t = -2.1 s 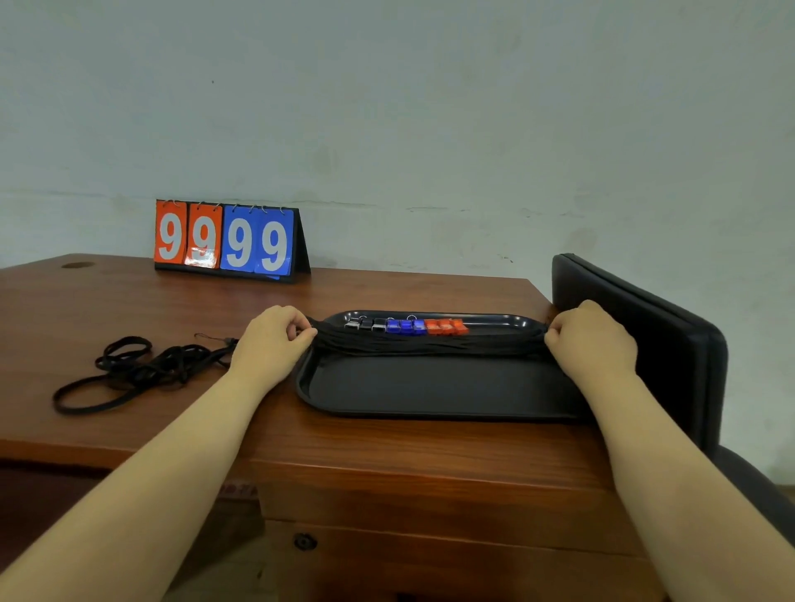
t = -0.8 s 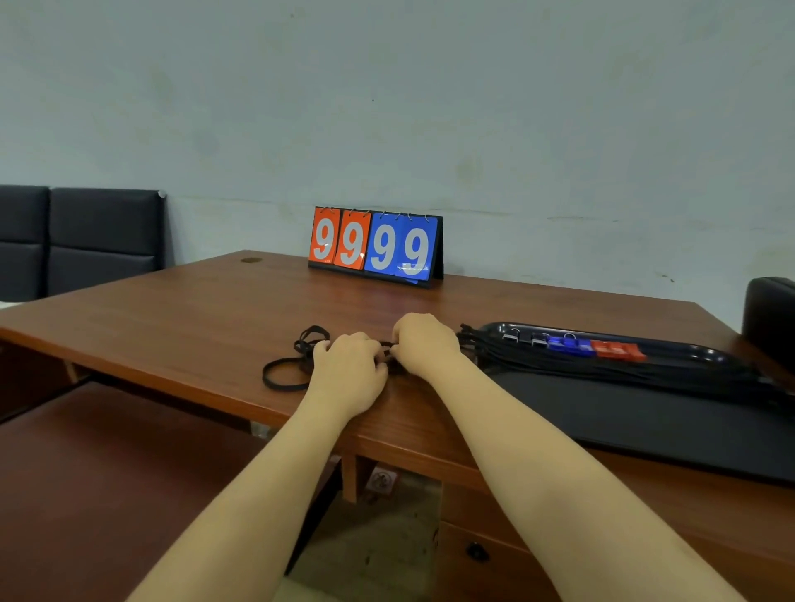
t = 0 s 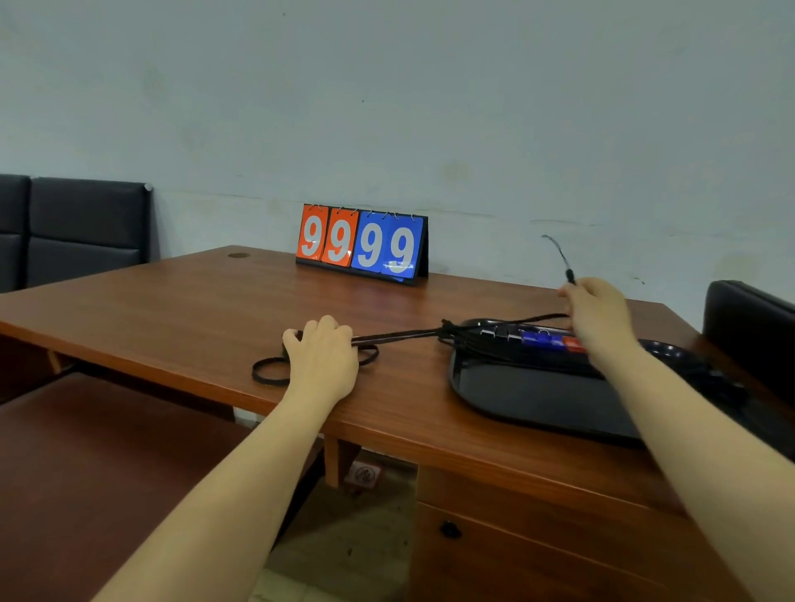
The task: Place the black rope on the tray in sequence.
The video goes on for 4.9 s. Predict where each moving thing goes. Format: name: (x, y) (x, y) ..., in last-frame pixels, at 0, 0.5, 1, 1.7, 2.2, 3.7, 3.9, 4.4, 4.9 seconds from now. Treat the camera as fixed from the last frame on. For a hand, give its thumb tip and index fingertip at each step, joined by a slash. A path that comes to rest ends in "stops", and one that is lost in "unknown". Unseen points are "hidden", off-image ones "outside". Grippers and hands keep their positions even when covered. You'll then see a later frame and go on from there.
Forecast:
black rope: (429, 331) (472, 359) (526, 388) (516, 372) (539, 364) (526, 346) (529, 350) (543, 390) (540, 389)
left hand: (350, 336)/(349, 339) (356, 346)/(344, 345) (384, 367)/(391, 333) (349, 330)/(354, 322) (349, 315)/(361, 334) (334, 305)/(335, 320) (338, 310)/(329, 315) (429, 379)/(415, 364) (335, 331)/(321, 309)
right hand: (567, 288)/(555, 295) (642, 335)/(633, 337) (652, 333)/(646, 333) (672, 337)/(667, 338) (680, 332)/(670, 353) (698, 332)/(688, 350) (699, 331)/(688, 355) (682, 329)/(672, 348) (690, 338)/(680, 357)

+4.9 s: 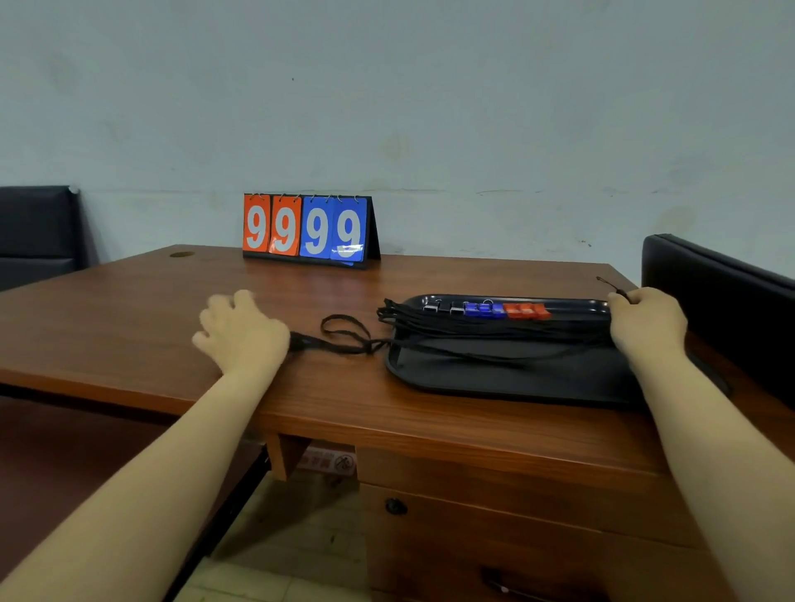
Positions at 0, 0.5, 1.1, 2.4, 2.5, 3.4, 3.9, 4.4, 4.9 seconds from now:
black rope: (472, 357) (475, 344) (490, 362) (517, 330) (516, 329) hidden hidden hidden hidden
black rope: hidden hidden (237, 347) (237, 347) (237, 347) (237, 347) (266, 335) (252, 333) (251, 322)
black rope: hidden hidden (178, 354) (178, 354) (178, 354) (178, 354) (178, 354) (156, 357) (186, 338)
left hand: (269, 322)/(253, 300) (334, 326)/(324, 338) (323, 315)/(327, 307) (384, 314)/(386, 313) (383, 315)/(386, 314) (352, 292)/(356, 285) (270, 341)/(263, 326) (230, 318)/(228, 332) (274, 325)/(285, 320)
right hand: (616, 292)/(609, 312) (605, 293)/(598, 313) (606, 295)/(600, 319) (685, 306)/(678, 310) (678, 309)/(671, 315) (638, 288)/(642, 292) (306, 358)/(316, 343) (345, 322)/(345, 316) (301, 365)/(269, 346)

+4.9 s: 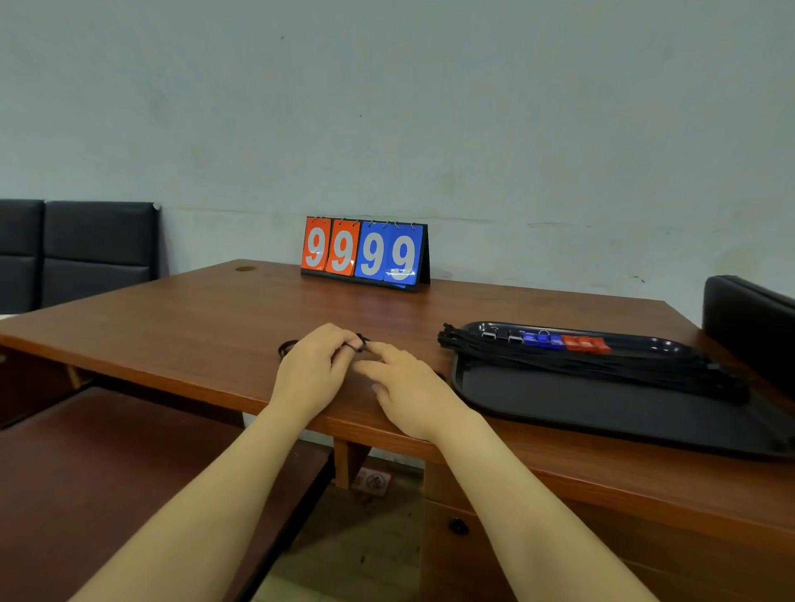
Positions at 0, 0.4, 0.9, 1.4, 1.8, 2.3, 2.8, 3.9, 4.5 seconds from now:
black rope: (360, 340) (353, 348) (397, 324) (432, 370) (452, 368) (454, 339) (570, 317) (608, 361) hidden
black rope: (286, 349) (295, 345) (309, 340) (325, 335) (298, 390) (298, 390) (298, 390) (298, 390) (332, 369)
left hand: (350, 341)/(359, 338) (360, 358)/(354, 330) (337, 332)/(339, 343) (310, 340)/(310, 343) (375, 346)/(370, 322) (354, 341)/(349, 345) (418, 285)/(419, 298) (459, 323)/(442, 318) (308, 367)/(277, 364)
right hand: (375, 381)/(346, 360) (376, 375)/(353, 334) (459, 307)/(463, 289) (598, 320)/(593, 317) (595, 323)/(585, 317) (612, 321)/(605, 312) (710, 319)/(697, 317) (743, 352)/(745, 346) (444, 356)/(442, 355)

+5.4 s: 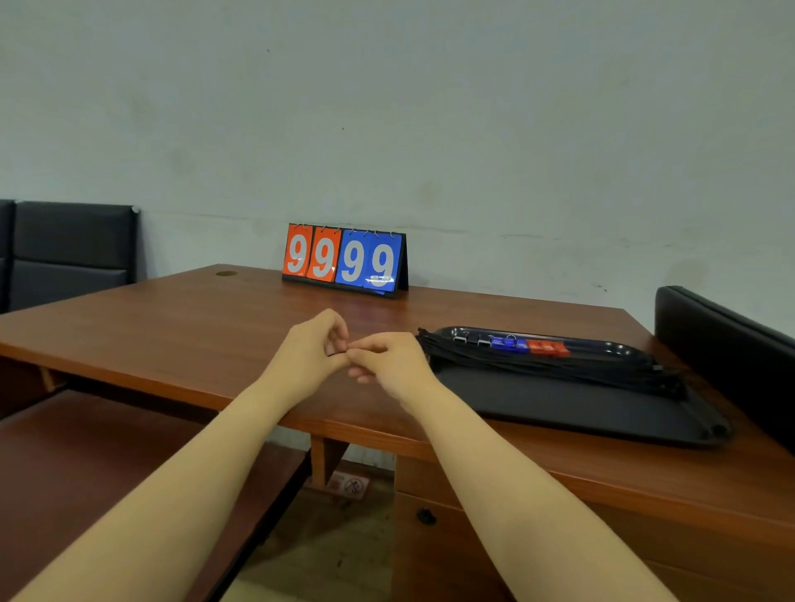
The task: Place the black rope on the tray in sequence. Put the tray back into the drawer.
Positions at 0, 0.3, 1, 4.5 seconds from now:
black rope: (340, 351) (410, 342) (564, 357) hidden
black tray: (565, 385) (565, 385) (565, 385) (112, 504)
wooden pull-out drawer: (93, 478) (93, 478) (93, 478) outside
left hand: (356, 354)/(348, 339) (379, 342)/(373, 357) (421, 330)/(412, 333) outside
right hand: (352, 351)/(345, 347) (495, 324)/(488, 325) (713, 357)/(702, 358) outside

